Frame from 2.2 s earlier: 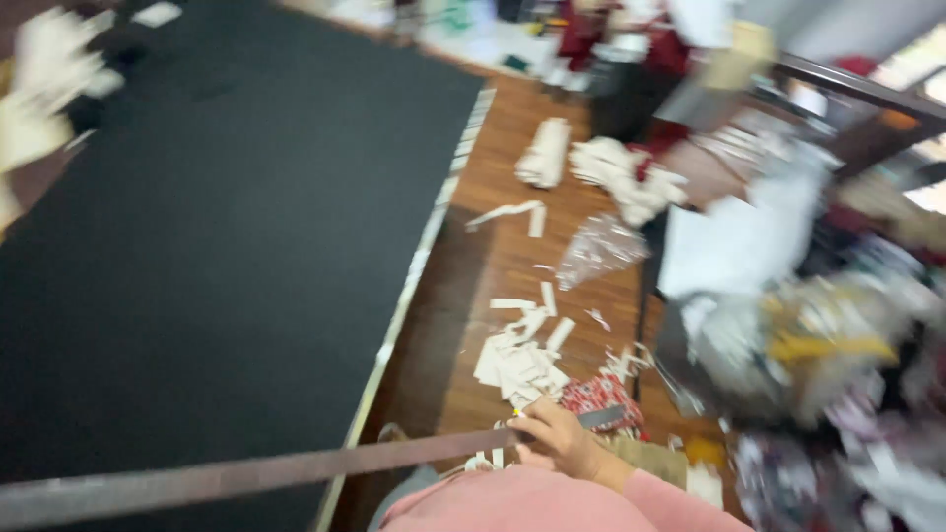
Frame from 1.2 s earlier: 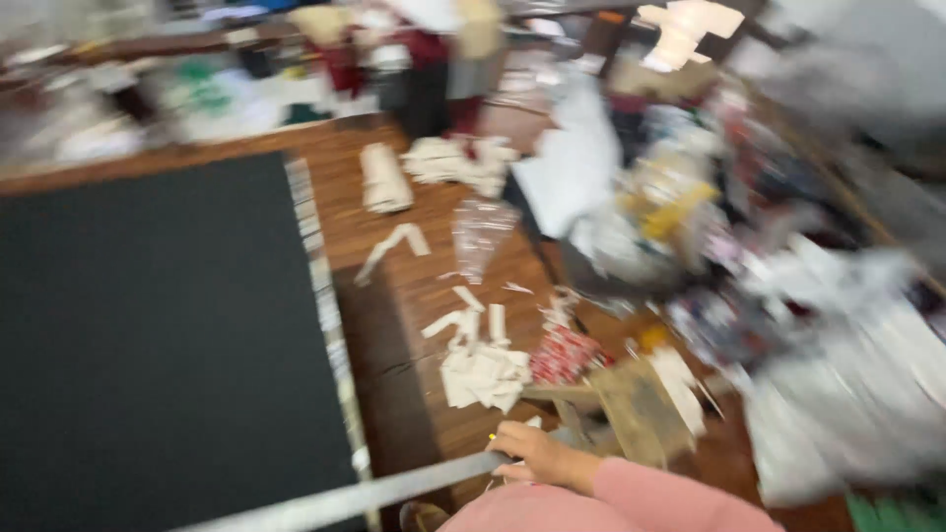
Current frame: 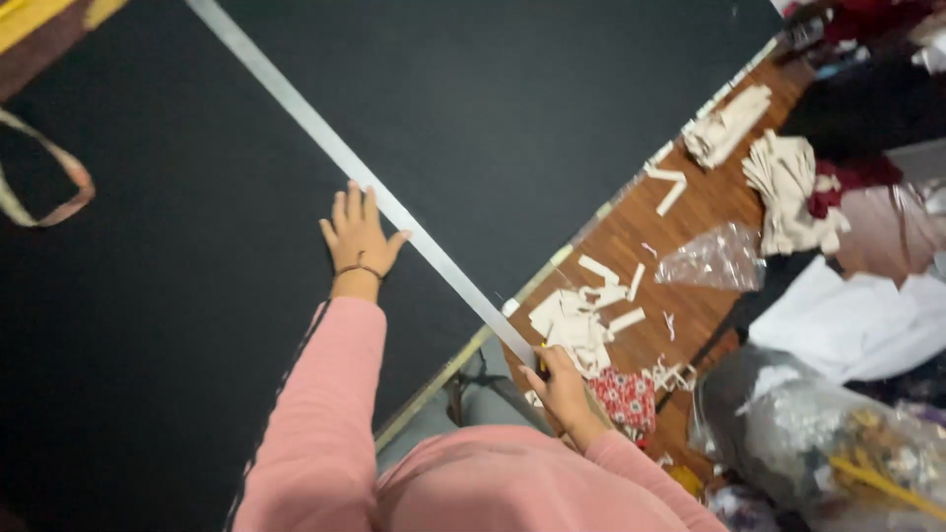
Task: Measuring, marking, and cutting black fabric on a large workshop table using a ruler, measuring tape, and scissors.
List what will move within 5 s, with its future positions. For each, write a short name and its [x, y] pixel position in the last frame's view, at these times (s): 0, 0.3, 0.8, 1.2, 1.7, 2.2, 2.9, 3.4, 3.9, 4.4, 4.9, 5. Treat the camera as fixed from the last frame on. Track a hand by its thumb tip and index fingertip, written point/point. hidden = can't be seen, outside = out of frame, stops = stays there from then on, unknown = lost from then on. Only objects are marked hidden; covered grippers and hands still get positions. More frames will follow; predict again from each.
long steel ruler: [362, 180] [369, 179] [366, 176] [363, 173] [364, 171] [365, 173] [364, 178] [354, 167] [356, 174] [346, 157] [368, 177] [355, 164]
short yellow marking pencil: [542, 352] [544, 345] [546, 340] [546, 345] [545, 351] [546, 348] [558, 338] [700, 355] [467, 241] [384, 180] [528, 311] [513, 288]
left hand: [405, 231]/[369, 187] [406, 232]/[369, 188] [405, 228]/[369, 184] [411, 223]/[369, 179] [411, 224]/[370, 178] [411, 224]/[370, 180] [402, 229]/[362, 194] [390, 213]/[362, 203] [397, 217]/[364, 176] [393, 225]/[365, 174] [401, 218]/[370, 177] [393, 205]/[370, 183]
right hand: [522, 366]/[531, 346] [528, 362]/[535, 341] [530, 358]/[536, 339] [530, 357]/[538, 339] [529, 358]/[537, 340] [531, 357]/[538, 339] [545, 353]/[545, 337] [693, 357]/[699, 350] [469, 248]/[467, 235] [399, 201]/[391, 188] [531, 321]/[530, 315] [518, 296]/[515, 286]

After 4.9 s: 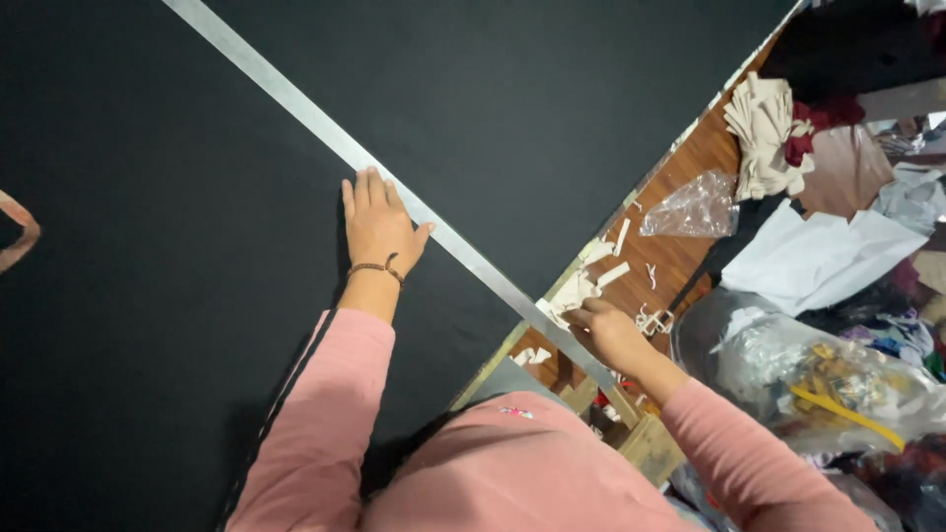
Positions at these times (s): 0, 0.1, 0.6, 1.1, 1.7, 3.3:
long steel ruler: [387, 183] [366, 167] [286, 96] [239, 72] [248, 80] [549, 450]
short yellow marking pencil: [565, 315] [550, 293] [280, 55] outside outside [658, 494]
left hand: [428, 227]/[389, 183] [419, 214]/[390, 189] [314, 126]/[254, 65] [327, 131]/[261, 73] [336, 136]/[267, 68] unknown
right hand: [568, 325]/[567, 318] [557, 302]/[553, 291] [304, 75]/[288, 60] [231, 18]/[211, 3] outside [637, 509]/[656, 508]

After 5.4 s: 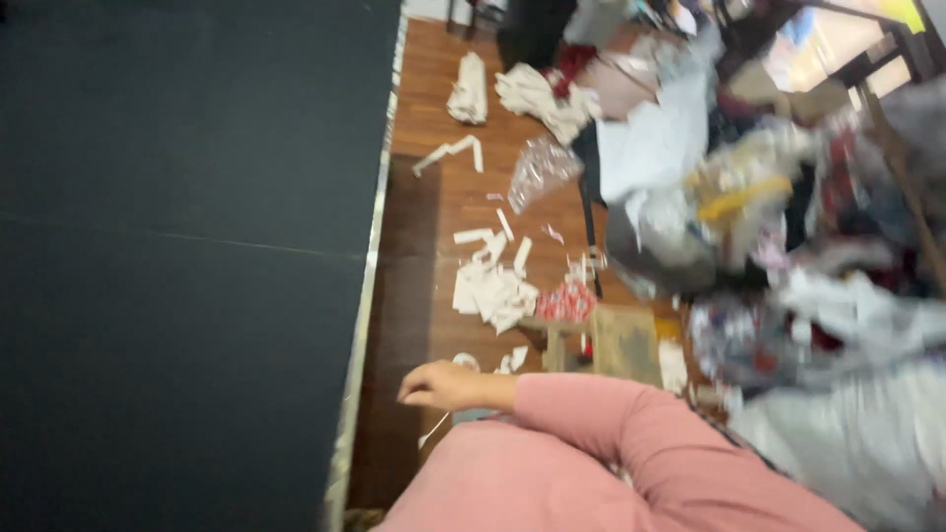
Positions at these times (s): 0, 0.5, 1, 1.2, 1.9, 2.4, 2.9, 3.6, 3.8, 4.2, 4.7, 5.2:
black tailor's scissors: hidden [401, 324] [429, 264] [426, 264] [408, 266] [379, 260] [359, 257] [322, 251] [309, 248] [283, 241] [262, 239] [249, 237]
right hand: [405, 403]/[404, 400] [445, 359]/[435, 351] [445, 274]/[464, 280] [438, 274]/[454, 277] [427, 281]/[444, 276] [392, 280]/[417, 274] [371, 277]/[397, 272] [333, 269]/[358, 266] [330, 266]/[347, 263] [300, 254]/[321, 254] [270, 256]/[304, 253] [259, 255]/[290, 252]

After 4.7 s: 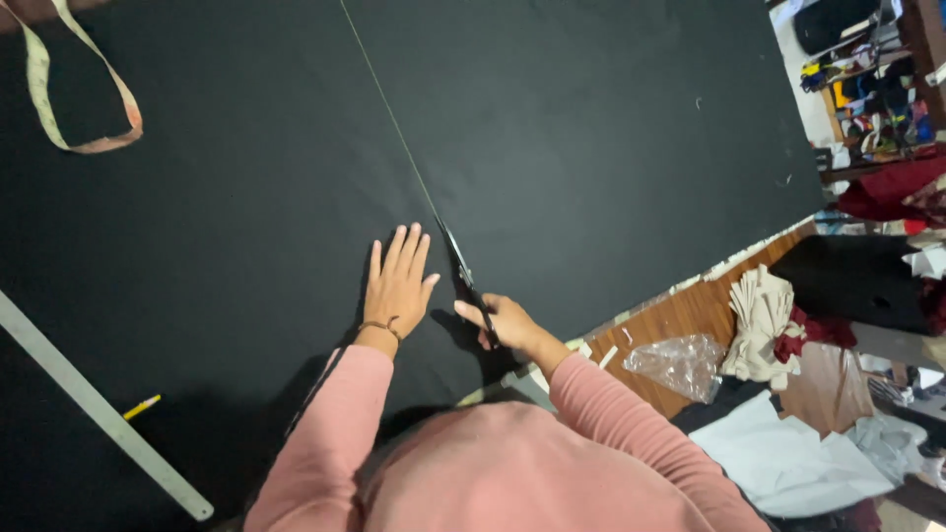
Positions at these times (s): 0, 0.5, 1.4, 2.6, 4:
black tailor's scissors: [467, 279] [461, 260] [432, 200] [397, 125] [363, 50]
right hand: [455, 308]/[477, 327] [450, 292]/[470, 308] [423, 227]/[439, 249] [379, 148]/[408, 177] [342, 69]/[373, 106]

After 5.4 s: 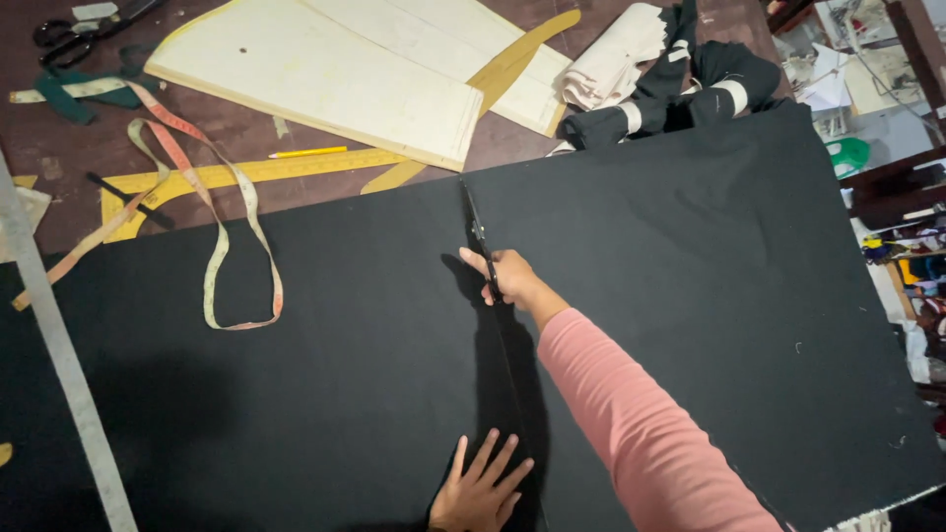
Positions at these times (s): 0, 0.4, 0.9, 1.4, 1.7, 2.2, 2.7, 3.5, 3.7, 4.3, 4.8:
long steel ruler: [52, 325] [52, 325] [52, 325] [52, 325] [52, 325] [52, 325] [52, 325] outside [70, 499] [317, 354] outside
black tailor's scissors: [480, 236] [480, 230] [461, 213] [587, 359] [682, 389] [723, 414] [706, 459] stops
black fabric piece: [236, 377] [236, 377] [236, 377] [236, 377] [262, 491] [326, 503] [324, 451] [316, 381] stops
left hand: [519, 499]/[533, 459] [521, 501]/[533, 462] [521, 499]/[532, 459] [520, 499]/[536, 464] [518, 494]/[528, 453] outside outside outside outside outside outside
right hand: [460, 251]/[474, 272] [460, 241]/[486, 254] [443, 233]/[474, 254] [583, 376]/[605, 362] [690, 408]/[705, 403] [695, 440]/[743, 436] [573, 459]/[581, 443] outside outside outside/[472, 529] outside

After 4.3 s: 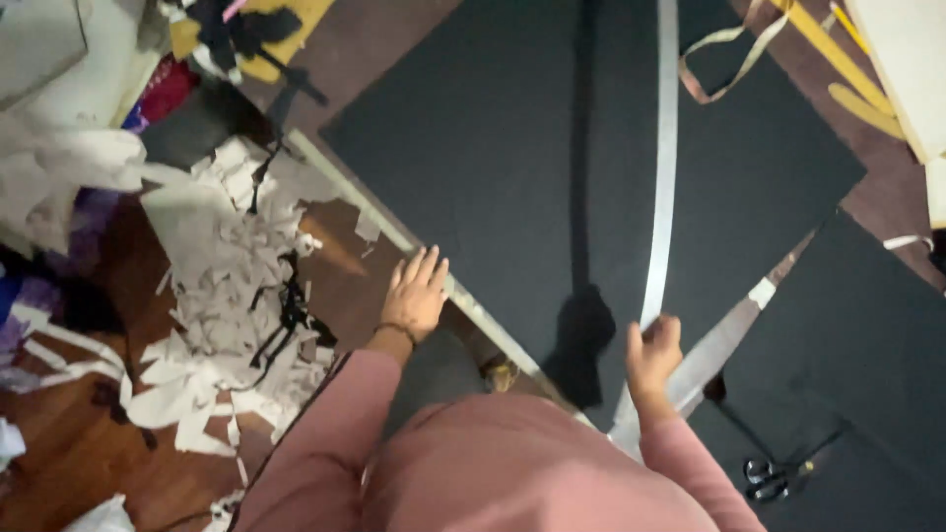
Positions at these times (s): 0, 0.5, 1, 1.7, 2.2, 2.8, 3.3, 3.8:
long steel ruler: [667, 148] [472, 241] [453, 245] [432, 243] [435, 248] [452, 257] [435, 248] [440, 255]
right hand: [637, 325]/[652, 322] [623, 418]/[634, 401] [605, 423]/[613, 393] [613, 437]/[619, 416] [615, 436]/[619, 418] [618, 441]/[622, 419] [622, 432]/[632, 408] [776, 236]/[800, 237]

